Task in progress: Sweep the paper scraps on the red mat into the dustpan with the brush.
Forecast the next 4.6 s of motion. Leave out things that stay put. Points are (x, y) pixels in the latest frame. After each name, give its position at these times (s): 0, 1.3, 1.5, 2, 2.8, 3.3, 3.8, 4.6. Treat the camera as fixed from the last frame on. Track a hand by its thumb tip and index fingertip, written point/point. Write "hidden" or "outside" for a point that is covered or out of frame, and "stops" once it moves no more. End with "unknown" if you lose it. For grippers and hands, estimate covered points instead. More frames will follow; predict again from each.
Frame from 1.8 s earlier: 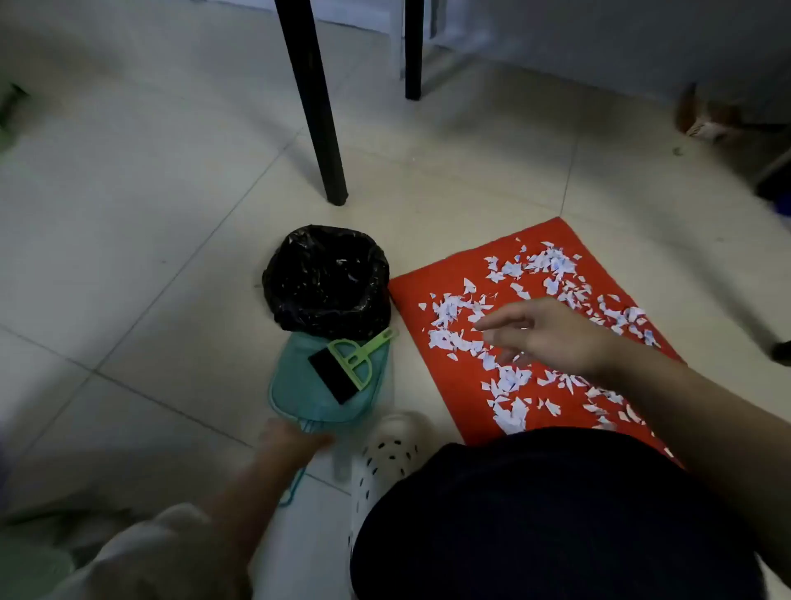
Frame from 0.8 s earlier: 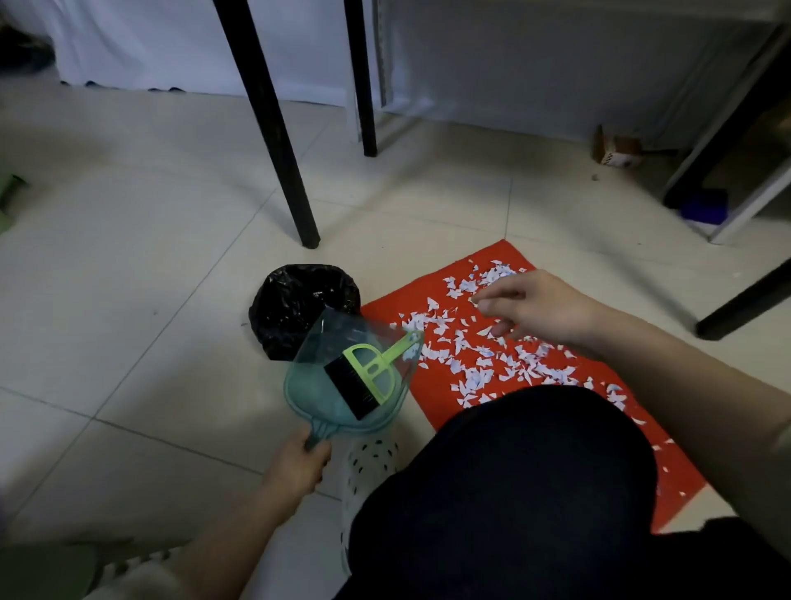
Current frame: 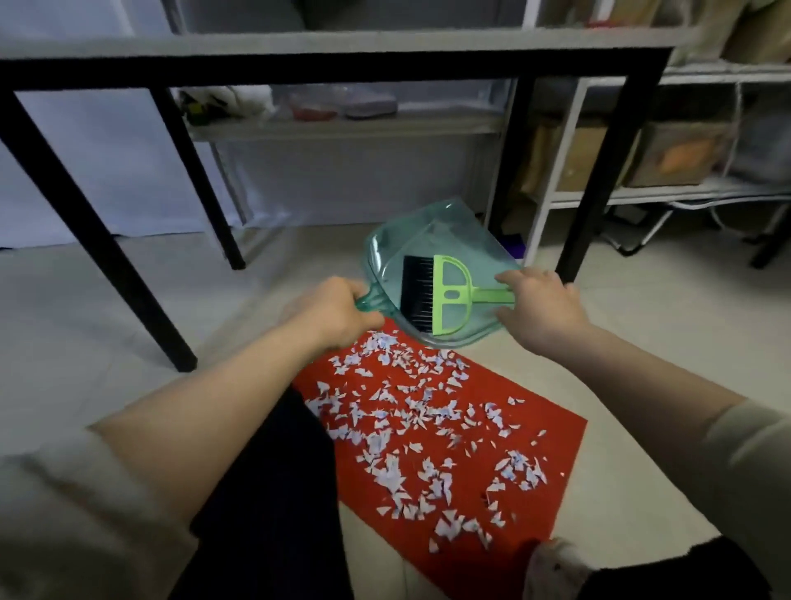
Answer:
translucent teal dustpan: (435, 272) (416, 416) (414, 425) (403, 432) (401, 435) (397, 436) (396, 436) (387, 407)
small green hand brush: (447, 294) (546, 467) (529, 499) (523, 524) (515, 520) (493, 510) (490, 510) (497, 494)
white paper scraps: (414, 427) (414, 427) (414, 427) (414, 427) (415, 407) (413, 407) (412, 407) (394, 416)
left hand: (387, 317)/(378, 320) (402, 453)/(396, 458) (402, 465)/(397, 473) (395, 473)/(391, 478) (395, 475)/(389, 481) (392, 476)/(387, 480) (390, 475)/(386, 481) (383, 442)/(379, 452)
right hand: (495, 303)/(498, 270) (574, 447)/(555, 451) (543, 476)/(537, 490) (529, 501)/(526, 514) (524, 498)/(519, 510) (501, 488)/(497, 498) (498, 490)/(496, 496) (506, 473)/(502, 481)

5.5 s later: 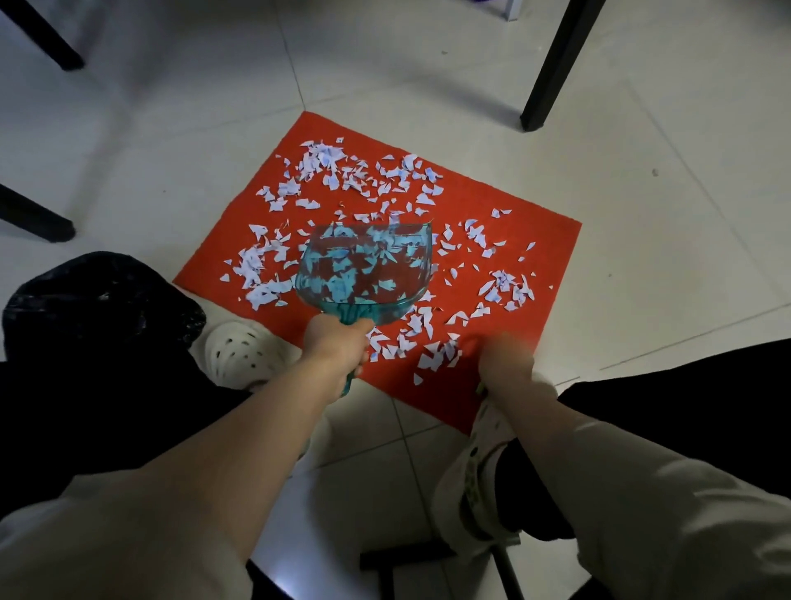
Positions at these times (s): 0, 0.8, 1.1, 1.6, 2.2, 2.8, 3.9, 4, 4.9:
translucent teal dustpan: (363, 273) (355, 278) (356, 278) (355, 280) (355, 284) (357, 285) (359, 281) (361, 273) (400, 259)
small green hand brush: hidden (465, 337) (476, 337) (473, 338) (459, 339) (499, 336) (482, 320) (481, 314) (539, 299)
white paper scraps: (371, 250) (374, 248) (373, 247) (373, 247) (374, 248) (373, 245) (373, 245) (373, 245) (382, 234)
left hand: (368, 318)/(365, 327) (360, 325)/(357, 332) (362, 325)/(357, 332) (362, 326)/(358, 332) (360, 328)/(357, 335) (361, 330)/(358, 337) (364, 325)/(359, 333) (365, 317)/(360, 325) (401, 301)/(398, 309)
right hand: (498, 334)/(497, 344) (476, 320)/(471, 326) (477, 325)/(472, 336) (473, 329)/(464, 339) (466, 329)/(456, 329) (504, 326)/(501, 331) (504, 299)/(493, 313) (504, 288)/(497, 301) (544, 289)/(542, 299)

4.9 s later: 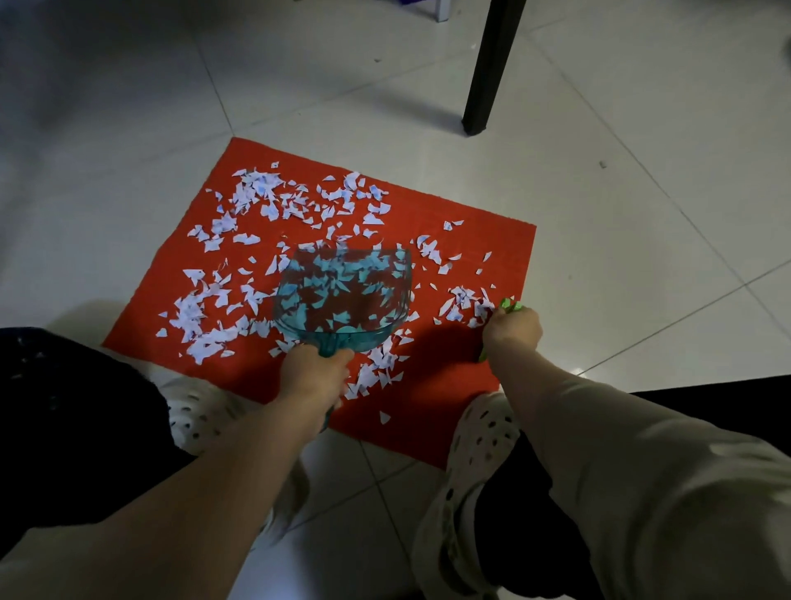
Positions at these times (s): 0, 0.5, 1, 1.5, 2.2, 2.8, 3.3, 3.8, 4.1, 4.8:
translucent teal dustpan: (341, 301) (342, 305) (348, 300) (352, 298) (351, 299) (348, 299) (347, 299) (342, 302) (334, 301) (316, 310)
small green hand brush: (499, 318) (495, 319) (504, 322) (516, 301) (490, 296) (488, 300) (469, 293) (454, 305) (485, 309) (440, 321)
left hand: (348, 347)/(346, 356) (349, 349)/(347, 358) (356, 345)/(355, 355) (360, 344)/(359, 355) (359, 341)/(357, 354) (356, 344)/(355, 355) (356, 345)/(355, 356) (351, 347)/(350, 358) (345, 347)/(344, 359) (329, 356)/(326, 366)
right hand: (503, 308)/(503, 317) (495, 307)/(493, 318) (527, 305)/(522, 315) (524, 291)/(520, 298) (509, 285)/(501, 292) (512, 287)/(504, 295) (481, 290)/(475, 291) (462, 299)/(458, 305) (487, 308)/(487, 311) (442, 319)/(439, 320)

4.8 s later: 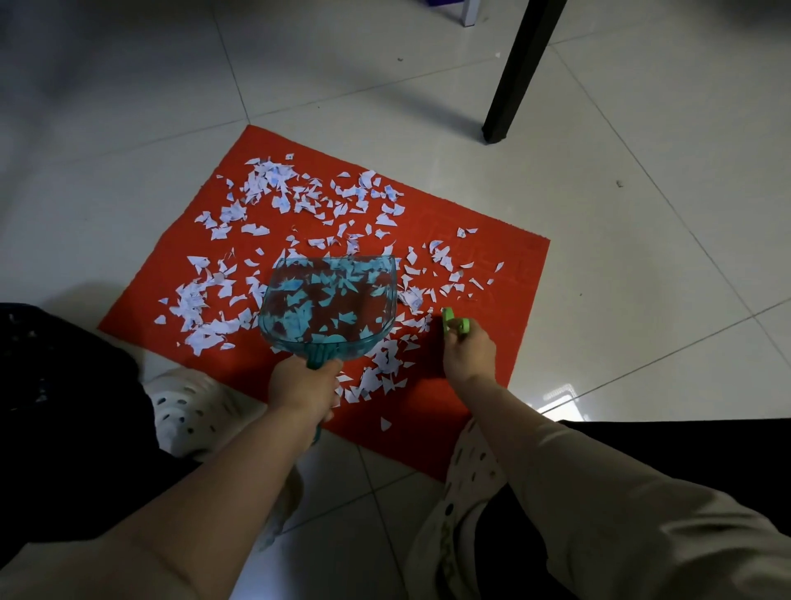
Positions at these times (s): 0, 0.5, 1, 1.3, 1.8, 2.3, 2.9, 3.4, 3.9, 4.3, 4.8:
translucent teal dustpan: (328, 309) (314, 311) (282, 319) (266, 337) (253, 344) (238, 351) (229, 356) (225, 354) (223, 354) (218, 360) (225, 354)
small green hand brush: (451, 329) (441, 340) (401, 372) (392, 432) (376, 390) (374, 375) (354, 382) (337, 418) (332, 402) (345, 353) (358, 396)
white paper scraps: (321, 272) (324, 275) (317, 287) (315, 290) (312, 287) (309, 284) (305, 282) stops
left hand: (337, 357)/(334, 367) (324, 360)/(322, 373) (296, 371)/(295, 376) (282, 388)/(279, 389) (271, 391)/(269, 389) (257, 401)/(258, 403) (252, 402)/(253, 408) (249, 399)/(250, 403) (248, 398)/(248, 402) (242, 405)/(245, 411) (250, 400)/(252, 403)
right hand: (453, 328)/(450, 328) (448, 336)/(443, 335) (415, 364)/(405, 356) (394, 427)/(385, 421) (385, 389)/(376, 381) (392, 372)/(377, 364) (364, 380)/(357, 375) (339, 410)/(342, 400) (336, 390)/(333, 386) (355, 339)/(356, 342) (363, 384)/(359, 380)

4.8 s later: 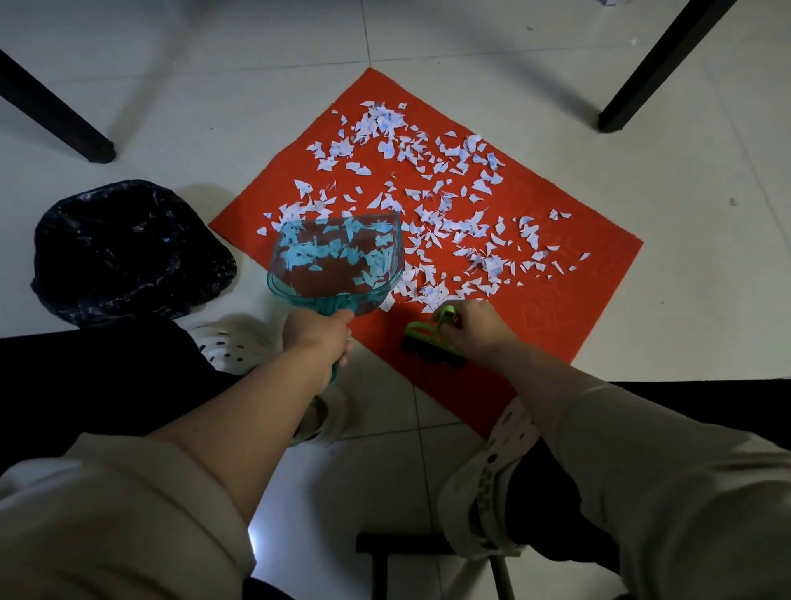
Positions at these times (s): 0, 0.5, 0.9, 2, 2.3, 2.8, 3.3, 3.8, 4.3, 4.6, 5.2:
translucent teal dustpan: (335, 266) (344, 263) (346, 263) (352, 261) (355, 261) (357, 262) (364, 246) (378, 234) (421, 205) (449, 136) (465, 109)
small green hand brush: (434, 336) (441, 335) (445, 331) (462, 326) (460, 318) (458, 321) (480, 308) (494, 313) (541, 269) (551, 250) (578, 170)
left hand: (347, 311)/(346, 315) (355, 309)/(352, 311) (358, 309)/(354, 312) (361, 308)/(357, 312) (365, 307)/(359, 311) (366, 306)/(361, 311) (375, 294)/(371, 300) (401, 287)/(403, 300) (421, 265)/(420, 276) (437, 194)/(433, 208) (441, 169)/(435, 185)
right hand: (442, 327)/(437, 323) (455, 319)/(444, 314) (453, 315)/(444, 312) (470, 312)/(460, 308) (480, 309)/(466, 303) (474, 312)/(461, 305) (503, 283)/(491, 274) (531, 274)/(513, 265) (573, 248)/(570, 243) (581, 225)/(574, 225) (601, 139)/(587, 148)

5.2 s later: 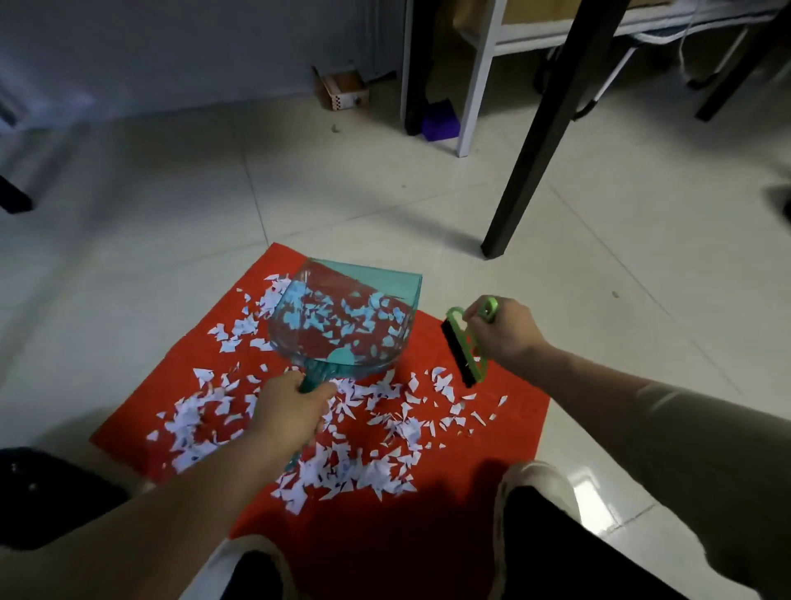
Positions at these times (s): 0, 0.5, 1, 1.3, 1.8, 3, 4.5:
translucent teal dustpan: (341, 322) (354, 369) (350, 370) (343, 375) (320, 397) (326, 392) (319, 391)
small green hand brush: (466, 343) (515, 396) (501, 391) (491, 398) (473, 400) (496, 371) (454, 403)
left hand: (332, 383)/(327, 404) (354, 436)/(351, 449) (356, 436)/(354, 448) (347, 441)/(344, 456) (325, 466)/(322, 485) (335, 460)/(332, 477) (330, 458)/(329, 474)
right hand: (476, 314)/(467, 321) (517, 371)/(518, 384) (506, 373)/(496, 377) (491, 387)/(487, 391) (474, 392)/(466, 395) (495, 362)/(496, 363) (463, 397)/(455, 396)

